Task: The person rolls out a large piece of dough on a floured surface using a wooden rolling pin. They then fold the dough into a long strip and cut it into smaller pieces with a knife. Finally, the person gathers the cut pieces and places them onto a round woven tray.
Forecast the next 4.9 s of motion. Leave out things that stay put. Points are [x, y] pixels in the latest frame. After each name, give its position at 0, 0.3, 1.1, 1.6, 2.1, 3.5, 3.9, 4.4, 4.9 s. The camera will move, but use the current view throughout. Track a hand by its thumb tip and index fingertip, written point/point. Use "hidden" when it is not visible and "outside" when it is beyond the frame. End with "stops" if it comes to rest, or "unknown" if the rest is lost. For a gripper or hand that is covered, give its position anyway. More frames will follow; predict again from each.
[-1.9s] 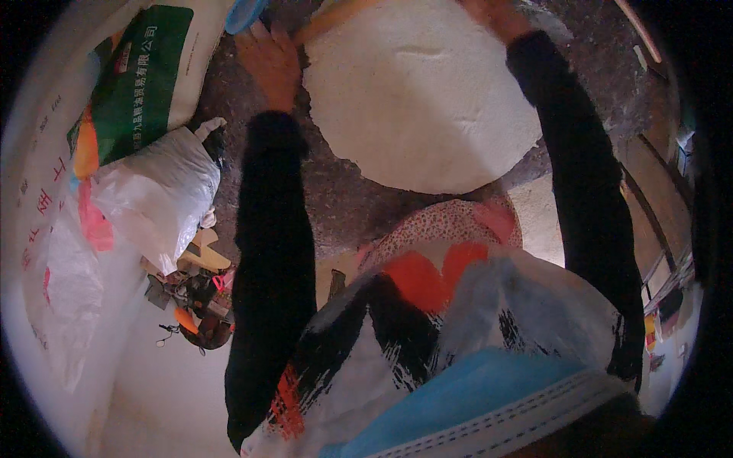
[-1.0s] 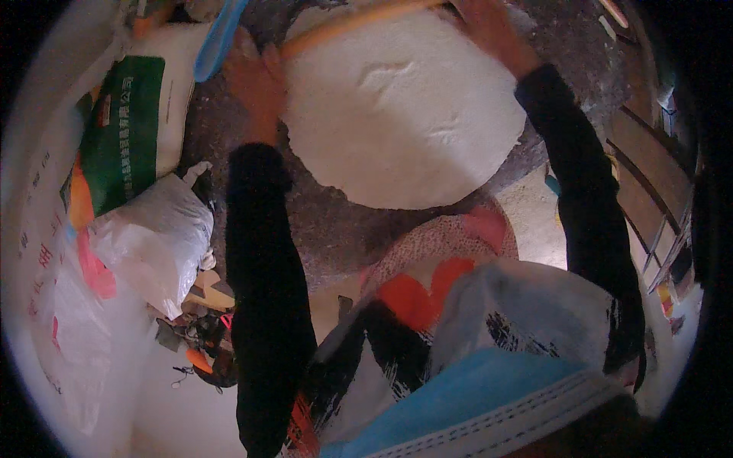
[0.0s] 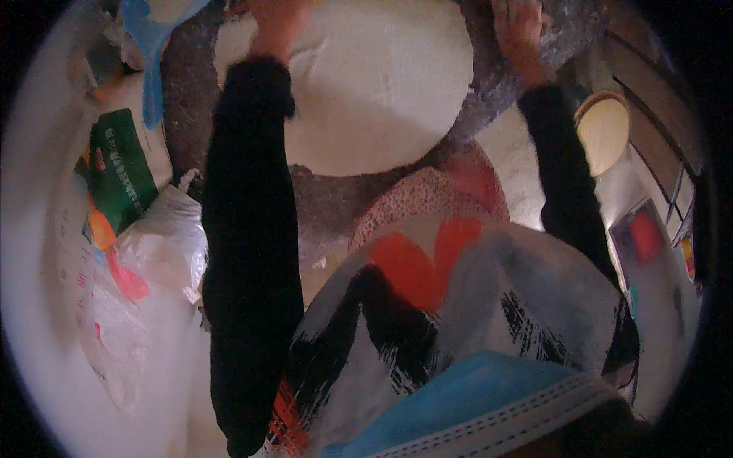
thin tapered wooden rolling pin: hidden hidden [405, 84] [383, 81] [356, 85] [296, 94] [277, 94] [415, 87] [439, 104]
left hand: outside [329, 15]/outside [343, 88]/[325, 60] [314, 76]/[301, 48] [308, 81]/[297, 53] [288, 147]/[253, 152] [265, 144]/[237, 145] [376, 146]/[349, 128] [398, 150]/[369, 120]
right hand: [490, 12]/outside [491, 15]/outside [488, 86]/[494, 81] [431, 116]/[442, 104] [416, 126]/[419, 111] [286, 40]/[265, 27] [269, 40]/[242, 30] [453, 55]/[425, 20] [494, 67]/[492, 36]

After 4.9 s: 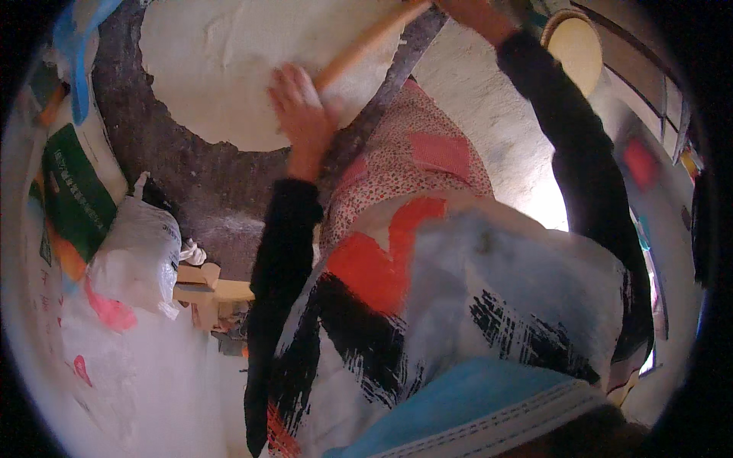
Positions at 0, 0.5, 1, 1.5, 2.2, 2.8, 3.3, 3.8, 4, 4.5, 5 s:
thin tapered wooden rolling pin: [372, 40] [362, 61] [393, 77] [408, 106] [315, 56] [378, 105] outside outside stops
left hand: [339, 99]/[296, 73] [334, 92]/[294, 63] [341, 100]/[305, 68] [358, 137]/[332, 101] [270, 75]/[226, 67] [322, 142]/[287, 126] [266, 162]/[254, 160] [270, 141]/[270, 151] [311, 130]/[310, 139] [302, 124]/[311, 124] [352, 90]/[362, 80]
right hand: outside outside [464, 47]/[467, 36] [449, 68]/[456, 62] [409, 8]/outside [438, 75]/[442, 64] [452, 6]/outside unknown

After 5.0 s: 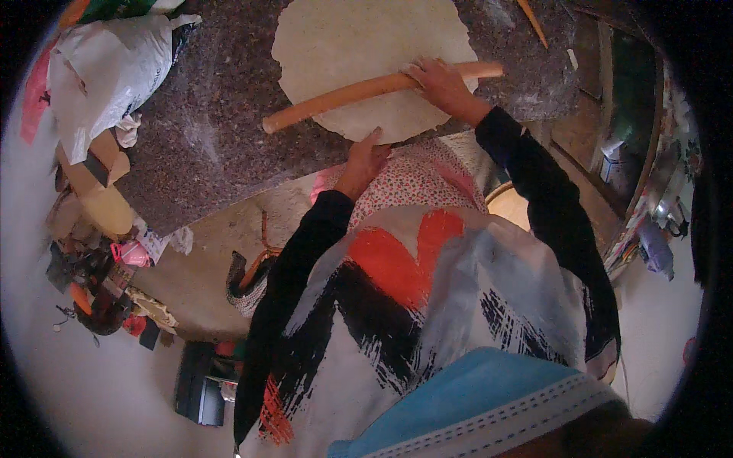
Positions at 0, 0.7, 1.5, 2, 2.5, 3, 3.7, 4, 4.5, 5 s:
pale sheet of dough: [373, 55] [373, 55] [351, 72] [344, 61] [343, 64] [352, 74] [332, 56] [325, 28] [344, 37] [351, 53]
thick wooden rolling pin: [378, 86] [378, 100] [378, 100] [380, 83] [368, 86] [383, 102] [353, 67] [329, 45] [356, 55] [346, 60]
left hand: [377, 129]/[383, 129] [361, 137]/[377, 138] [383, 124]/[398, 121] [350, 97]/[366, 88] [368, 105]/[349, 86] [376, 121]/[367, 103] [371, 110]/[340, 86] [335, 84]/[310, 62] [326, 104]/[307, 87] [349, 110]/[316, 89]
right hand: [420, 88]/[407, 67] [416, 122]/[414, 107] [414, 87]/[390, 77] [428, 48]/[416, 28] [392, 86]/[371, 67] [413, 96]/[392, 83] [337, 37]/[323, 13] [363, 31]/[347, 3] [400, 42]/[381, 18] [356, 15]/outside

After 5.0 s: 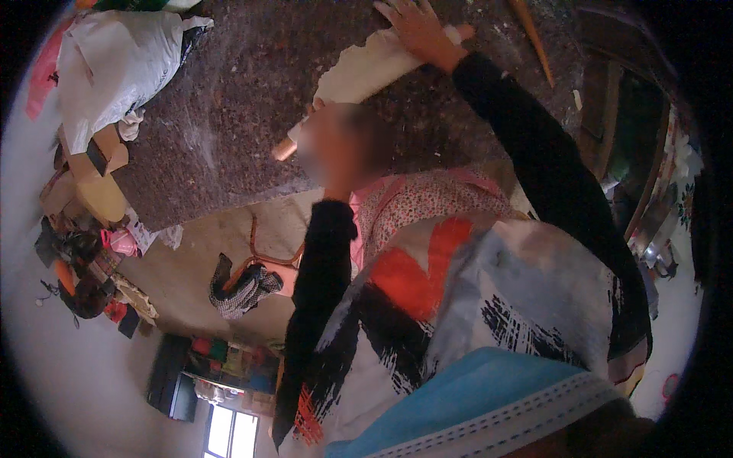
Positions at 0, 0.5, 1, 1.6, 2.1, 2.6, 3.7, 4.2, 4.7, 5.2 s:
pale sheet of dough: [369, 69] [352, 60] [363, 74] [371, 71] [347, 66] stops
thick wooden rolling pin: [369, 80] [354, 59] [361, 74] [375, 71] [374, 65] [359, 66] [342, 67] [345, 69] [326, 75] [309, 78]
dark-bladed kitchen knife: hidden hidden hidden hidden [449, 96] [330, 72] [306, 71] [331, 70] [360, 81] [343, 86]
left hand: [363, 129]/[332, 104] [329, 87]/[311, 64] [312, 101]/[305, 69] [326, 91]/[318, 57] [243, 91]/[235, 90] [293, 85]/[267, 63] [293, 82]/[273, 67] [279, 87]/[260, 72] [259, 96]/[242, 82] [247, 101]/[229, 82]
right hand: [386, 35]/[383, 11] [386, 51]/[371, 27] [488, 39]/[489, 24] [574, 31]/[577, 22] [469, 123]/[472, 103] [367, 87]/[362, 63] [343, 78]/[333, 58] [369, 82]/[361, 59] [401, 95]/[395, 75] [388, 99]/[380, 80]

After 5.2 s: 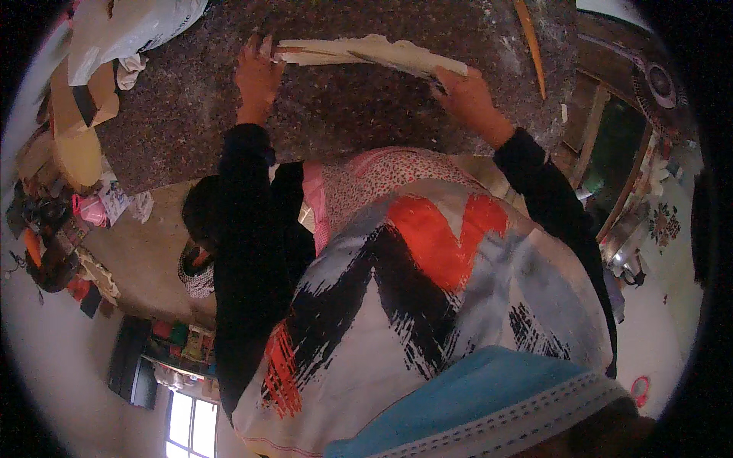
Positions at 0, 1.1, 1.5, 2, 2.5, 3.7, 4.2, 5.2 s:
dark-bladed kitchen knife: [397, 66] [406, 62] [423, 65] [452, 74] [495, 76] [433, 66] [434, 66] [469, 73]
left hand: [283, 60]/[271, 36] [333, 53]/[324, 27] [327, 55]/[318, 33] [318, 58]/[309, 36] [312, 60]/[304, 38] [302, 63]/[284, 33] [302, 66]/[284, 34] [317, 65]/[301, 29]
right hand: [436, 89]/[435, 70] [441, 84]/[436, 60] [458, 87]/[453, 63] [487, 98]/[482, 73] [522, 105]/[522, 85] [470, 87]/[466, 65] [472, 83]/[466, 61] [490, 102]/[495, 84]

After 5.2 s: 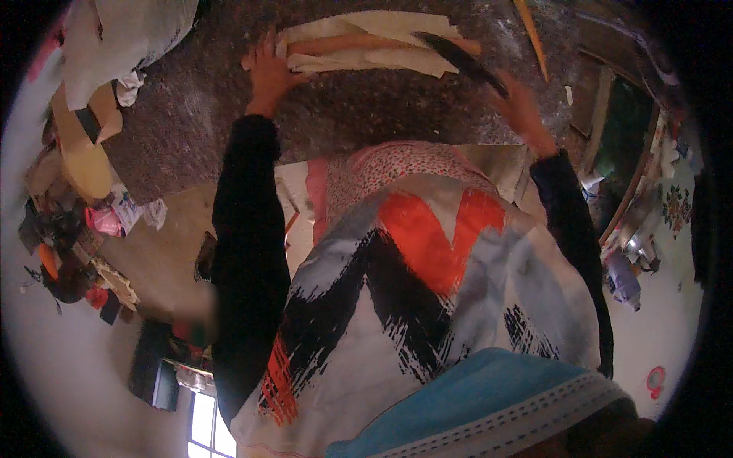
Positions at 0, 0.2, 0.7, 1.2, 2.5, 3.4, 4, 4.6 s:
pale sheet of dough: [366, 37] [366, 37] [366, 37] [366, 37] [423, 50] [462, 51] [504, 72] [504, 72]
thick wooden rolling pin: [360, 42] [368, 42] [375, 46] [353, 57] [250, 38] stops
dark-bladed kitchen knife: [460, 61] [500, 92] [484, 136] [505, 134] [504, 97] [517, 125] [525, 69] [515, 67]
left hand: [309, 67]/[288, 33] [301, 64]/[289, 40] [320, 66]/[310, 46] [300, 119]/[277, 110] [351, 82]/[353, 68] [497, 79]/[509, 53] [489, 54]/[501, 41] [492, 51]/[497, 42]
right hand: [485, 89]/[489, 70] [511, 122]/[521, 110] [487, 163]/[494, 155] [500, 162]/[505, 154] [494, 127]/[506, 118] [506, 150]/[513, 147] [518, 94]/[530, 89] [515, 105]/[527, 94]

